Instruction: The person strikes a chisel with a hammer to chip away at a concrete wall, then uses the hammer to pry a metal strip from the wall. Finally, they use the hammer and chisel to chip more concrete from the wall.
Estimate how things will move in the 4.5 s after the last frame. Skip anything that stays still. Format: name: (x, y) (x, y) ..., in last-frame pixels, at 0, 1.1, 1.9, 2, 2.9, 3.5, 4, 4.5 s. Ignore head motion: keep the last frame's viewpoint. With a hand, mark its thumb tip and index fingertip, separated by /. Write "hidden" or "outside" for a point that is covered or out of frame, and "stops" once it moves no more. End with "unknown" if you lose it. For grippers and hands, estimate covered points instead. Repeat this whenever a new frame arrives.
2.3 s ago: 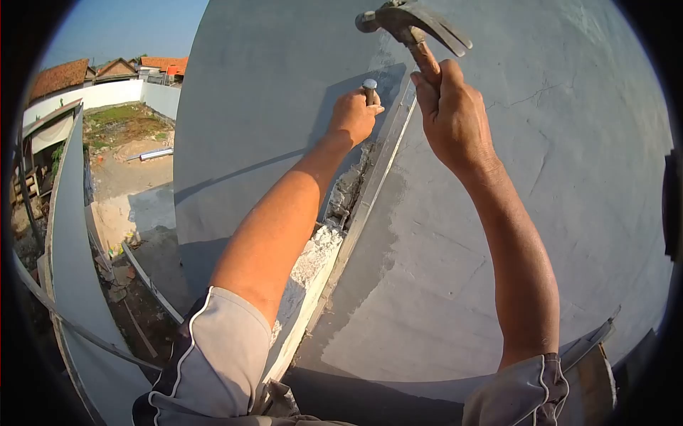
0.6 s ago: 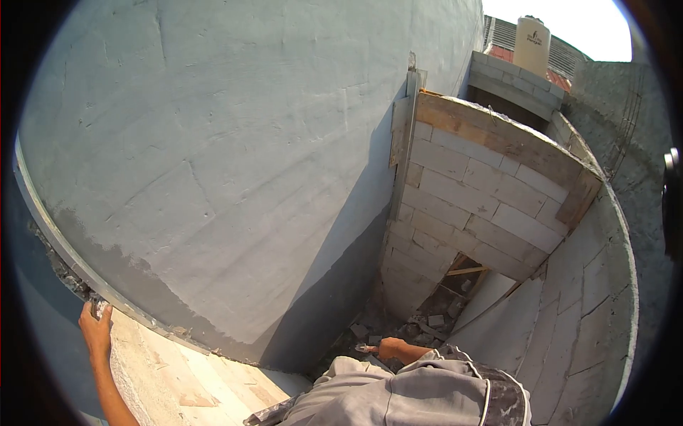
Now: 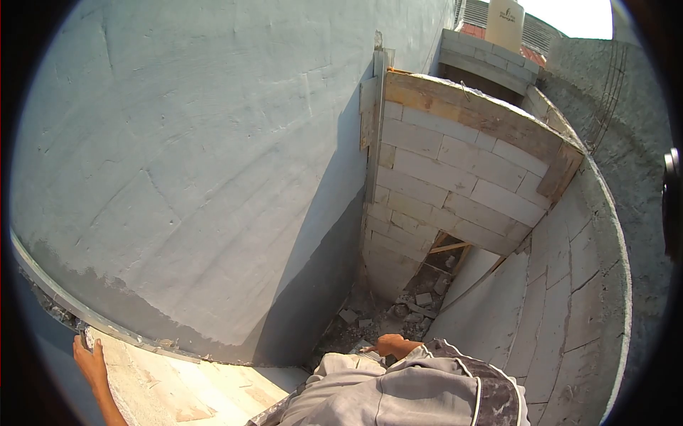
claw hammer with wooden handle: (368, 348) (356, 347) (352, 348) (352, 349) (349, 347) (361, 350) (356, 350) (353, 351)
right hand: (380, 354)/(382, 348) (368, 351)/(369, 346) (360, 352)/(364, 348) (361, 352)/(364, 348) (361, 350)/(362, 346) (371, 354)/(372, 349) (363, 355)/(367, 350) (359, 354)/(362, 350)

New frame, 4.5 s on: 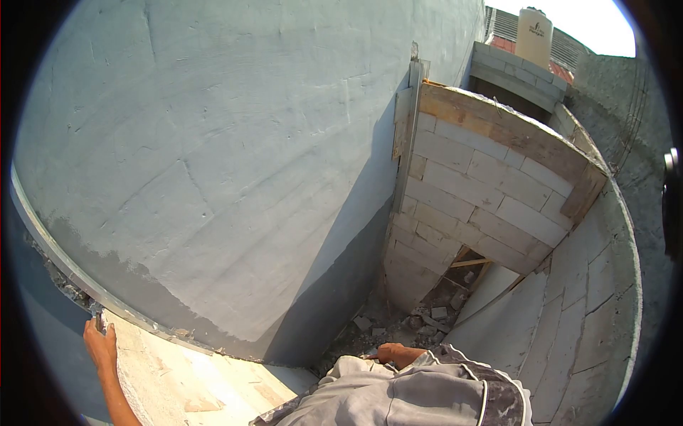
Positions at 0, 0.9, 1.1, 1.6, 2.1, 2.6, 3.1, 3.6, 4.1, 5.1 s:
claw hammer with wooden handle: (370, 357) (370, 351) (364, 349) (369, 356) (368, 354) (281, 308) (175, 228) (43, 95) hidden hidden
steel chisel: (99, 322) (99, 323) (99, 322) (99, 323) (100, 321) (82, 313) hidden hidden hidden hidden
left hand: (107, 327)/(97, 322) (107, 328)/(98, 323) (107, 328)/(98, 324) (107, 327)/(99, 323) (110, 330)/(101, 325) (89, 322)/(85, 320) unknown
right hand: (376, 360)/(379, 357) (371, 354)/(380, 353) (366, 352)/(374, 352) (371, 360)/(379, 357) (368, 356)/(375, 353) (291, 319)/(302, 316) (182, 255)/(191, 247) (42, 143)/(55, 112) unknown

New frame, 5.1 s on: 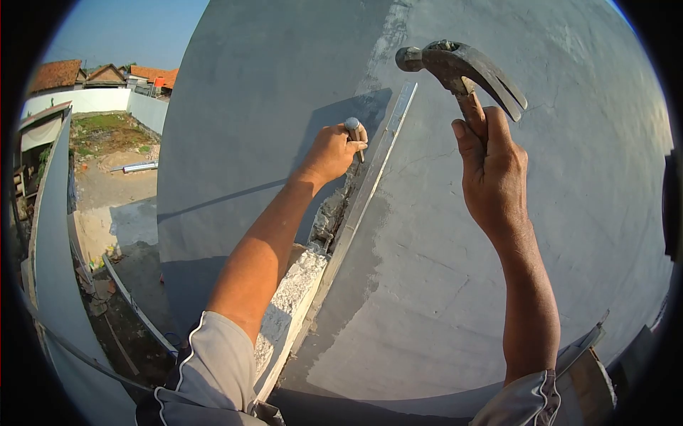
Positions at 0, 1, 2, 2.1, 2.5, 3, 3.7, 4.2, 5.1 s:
claw hammer with wooden handle: (463, 91) (501, 44) (388, 116) (399, 99) (552, 66) (406, 102) (425, 102) (493, 103) (435, 73)
steel chisel: (356, 138) (357, 127) (359, 129) (358, 129) (369, 123) (372, 120) (365, 124) (366, 128) (380, 120)
left hand: (362, 144)/(360, 143) (366, 133)/(361, 133) (367, 139)/(363, 141) (365, 136)/(359, 137) (376, 133)/(371, 134) (375, 132)/(372, 131) (373, 130)/(369, 129) (372, 133)/(370, 134) (385, 130)/(382, 129)
right hand: (459, 123)/(468, 133) (471, 87)/(484, 99) (402, 144)/(416, 153) (411, 132)/(426, 145) (480, 85)/(485, 91) (420, 136)/(431, 142) (432, 126)/(449, 142) (496, 129)/(491, 146) (448, 109)/(458, 126)

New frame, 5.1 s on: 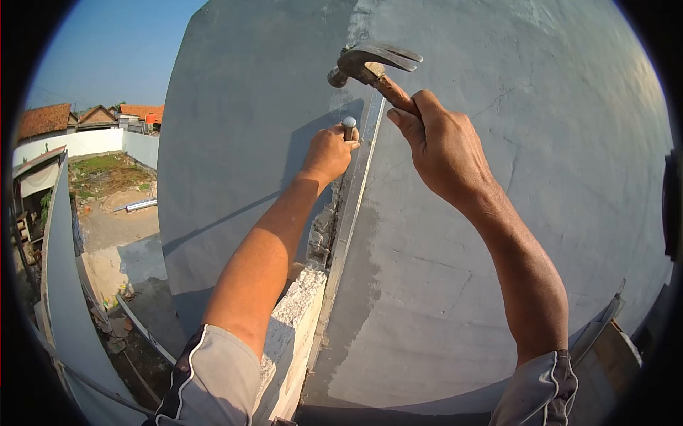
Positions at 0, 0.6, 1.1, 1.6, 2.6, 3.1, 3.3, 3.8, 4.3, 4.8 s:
claw hammer with wooden handle: (379, 79) (371, 115) (385, 23) (369, 50) (382, 44) (383, 26) (381, 28) (317, 114) (306, 71) (354, 136)
steel chisel: (349, 132) (351, 135) (333, 131) (331, 139) (330, 126) (318, 132) (315, 135) (315, 134) (313, 129) (317, 208)
left hand: (356, 141)/(352, 141) (353, 145)/(350, 145) (341, 140)/(335, 142) (342, 149)/(333, 146) (342, 136)/(334, 135) (329, 137)/(322, 140) (325, 137)/(318, 139) (323, 137)/(315, 136) (323, 134)/(314, 134) (323, 221)/(313, 221)
right hand: (396, 112)/(414, 126) (385, 145)/(401, 155) (391, 69)/(415, 81) (350, 98)/(369, 108) (361, 84)/(371, 97) (377, 70)/(396, 83) (341, 80)/(357, 84) (337, 135)/(356, 142) (317, 111)/(339, 121) (360, 158)/(365, 154)

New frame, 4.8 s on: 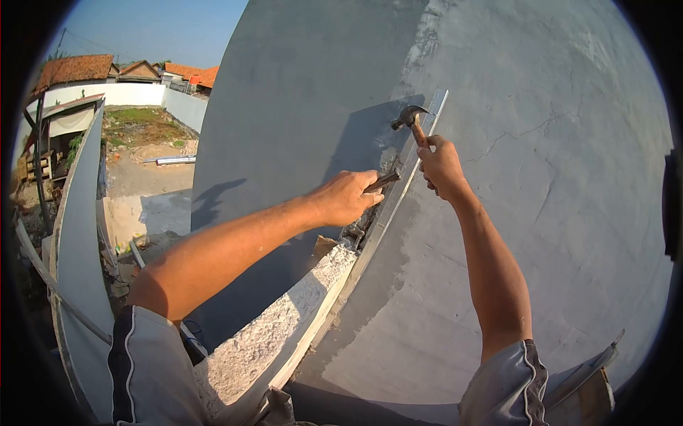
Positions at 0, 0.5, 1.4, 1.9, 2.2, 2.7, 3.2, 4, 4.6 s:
claw hammer with wooden handle: (416, 127) (392, 125) (404, 145) (410, 106) (396, 96) (413, 99) (401, 129) (404, 116) (422, 112)
steel chisel: (376, 185) (262, 289) stops
left hand: (379, 198)/(369, 197) (316, 323)/(300, 277) (305, 321)/(287, 305) (305, 320)/(287, 304) (303, 320)/(286, 307) (303, 316)/(289, 303) (307, 317)/(290, 299) (306, 320)/(287, 305) (306, 319)/(287, 305)
right hand: (419, 149)/(423, 146) (393, 151)/(404, 150) (408, 155)/(419, 159) (411, 133)/(423, 138) (402, 121)/(415, 120) (406, 122)/(416, 119) (406, 143)/(416, 147) (410, 133)/(422, 143) (421, 144)/(432, 146)

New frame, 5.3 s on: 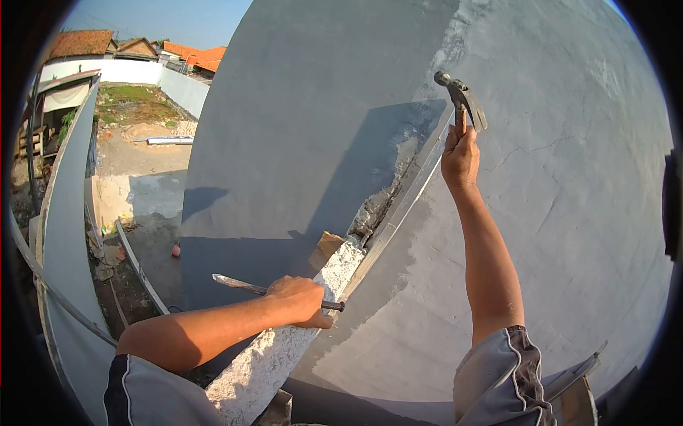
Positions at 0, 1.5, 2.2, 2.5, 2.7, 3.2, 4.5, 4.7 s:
claw hammer with wooden handle: (460, 109) (418, 104) (429, 108) (417, 104) (401, 152) (405, 131) (405, 166) (416, 127)
right hand: (450, 127)/(460, 134) (416, 129)/(429, 129) (430, 133)/(438, 134) (418, 130)/(429, 132) (413, 162)/(426, 163) (416, 153)/(425, 146) (415, 180)/(424, 179) (420, 154)/(431, 157)

